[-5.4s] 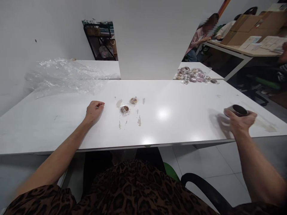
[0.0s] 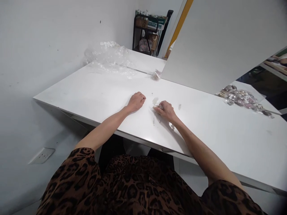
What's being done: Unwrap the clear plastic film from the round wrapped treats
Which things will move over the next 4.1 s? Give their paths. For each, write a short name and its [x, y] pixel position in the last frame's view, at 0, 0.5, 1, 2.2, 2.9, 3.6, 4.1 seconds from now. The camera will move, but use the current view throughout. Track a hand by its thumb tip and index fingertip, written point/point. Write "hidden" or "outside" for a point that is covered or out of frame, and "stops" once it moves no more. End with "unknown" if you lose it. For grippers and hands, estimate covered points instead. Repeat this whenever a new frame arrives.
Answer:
round dark brown treat in clear packet: [159, 107] [182, 120] hidden hidden hidden hidden hidden
round tan treat in clear packet: [179, 116] [185, 123] hidden hidden hidden hidden hidden
clear plastic film sheet: [156, 75] [156, 75] [156, 75] [156, 75] [156, 72] [174, 100] [162, 104]
left hand: [143, 100]/[145, 100] [143, 99]/[144, 100] [143, 99]/[144, 100] [144, 98]/[145, 96] [154, 80]/[159, 75] [172, 97]/[166, 93] [158, 88]/[157, 98]
right hand: [152, 107]/[159, 107] [183, 114]/[185, 117] [218, 97]/[216, 96] [223, 98]/[212, 97] [161, 112]/[155, 112] [176, 100]/[178, 97] [171, 100]/[167, 102]

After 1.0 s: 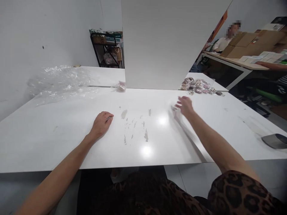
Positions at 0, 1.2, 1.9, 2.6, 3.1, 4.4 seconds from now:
clear plastic film sheet: [121, 87] [121, 87] [120, 85] [139, 112] [129, 119] [138, 110]
left hand: [111, 118]/[114, 118] [113, 117]/[114, 113] [121, 93]/[125, 86] [133, 111]/[131, 106] [120, 104]/[124, 114] [123, 106]/[123, 109]
right hand: [178, 94]/[178, 94] [166, 107]/[160, 106] [127, 130]/[125, 130] [139, 112]/[143, 107] [134, 114]/[134, 115] [162, 101]/[162, 101]

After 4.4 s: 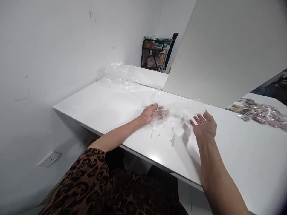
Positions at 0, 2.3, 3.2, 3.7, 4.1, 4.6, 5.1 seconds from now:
clear plastic film sheet: [173, 112] [135, 73] hidden hidden hidden hidden hidden
round pink treat in clear packet: [162, 113] [162, 114] [164, 116] [163, 113] [170, 118] [193, 122] hidden
round golden treat in clear packet: hidden [161, 126] [160, 131] [161, 129] [168, 121] [193, 124] hidden
left hand: [160, 103]/[159, 107] [146, 72]/[143, 73] [166, 118]/[165, 111] [165, 115]/[162, 112] [169, 113]/[169, 115] [170, 114]/[169, 115] [169, 118]/[169, 116]
right hand: [204, 112]/[203, 112] [181, 113]/[180, 114] [161, 135]/[160, 129] [159, 132]/[165, 133] unknown

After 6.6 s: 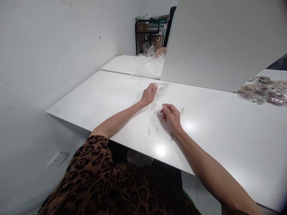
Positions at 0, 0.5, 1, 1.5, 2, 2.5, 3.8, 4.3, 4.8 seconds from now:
clear plastic film sheet: [157, 87] [174, 102] [166, 109] [160, 105] [186, 68] [175, 78] [168, 85] [185, 81] [172, 88]
round pink treat in clear packet: hidden hidden hidden [162, 114] [169, 108] [177, 101] hidden [176, 109] [174, 113]
round dark brown treat in clear packet: hidden hidden hidden [163, 106] hidden hidden hidden hidden [179, 114]
left hand: [157, 85]/[158, 85] [174, 109]/[170, 97] [161, 101]/[165, 105] [151, 85]/[155, 85] [174, 32]/[191, 27] unknown
right hand: [162, 104]/[163, 106] [177, 101]/[182, 103] [174, 104]/[177, 102] [176, 99]/[177, 103] [181, 97]/[178, 102] [211, 88]/[207, 97] [185, 94]/[187, 99] [180, 100]/[185, 105] [182, 99]/[188, 104]

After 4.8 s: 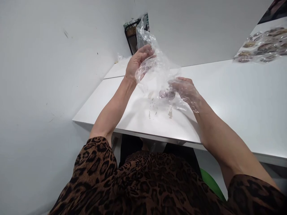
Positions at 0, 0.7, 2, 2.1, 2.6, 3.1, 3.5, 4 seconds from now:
clear plastic film sheet: [161, 75] [167, 71] [134, 64] stops
round pink treat in clear packet: [164, 94] [172, 93] [172, 93] [174, 92] [171, 92] [197, 93] hidden hidden
round dark brown treat in clear packet: [171, 94] [182, 82] [187, 95] [187, 96] [183, 83] [200, 90] hidden hidden
left hand: [143, 54]/[147, 49] [150, 73]/[150, 72] [158, 79]/[157, 78] [171, 89]/[168, 88] [173, 91]/[168, 88] [165, 90]/[162, 85] [166, 93]/[165, 88] [164, 91]/[165, 89]
right hand: [168, 80]/[176, 83] [183, 68]/[188, 73] [183, 93]/[188, 87] [183, 98]/[188, 92] [178, 84]/[186, 82] [194, 86]/[202, 85] [222, 57]/[232, 58] [157, 86]/[163, 92]

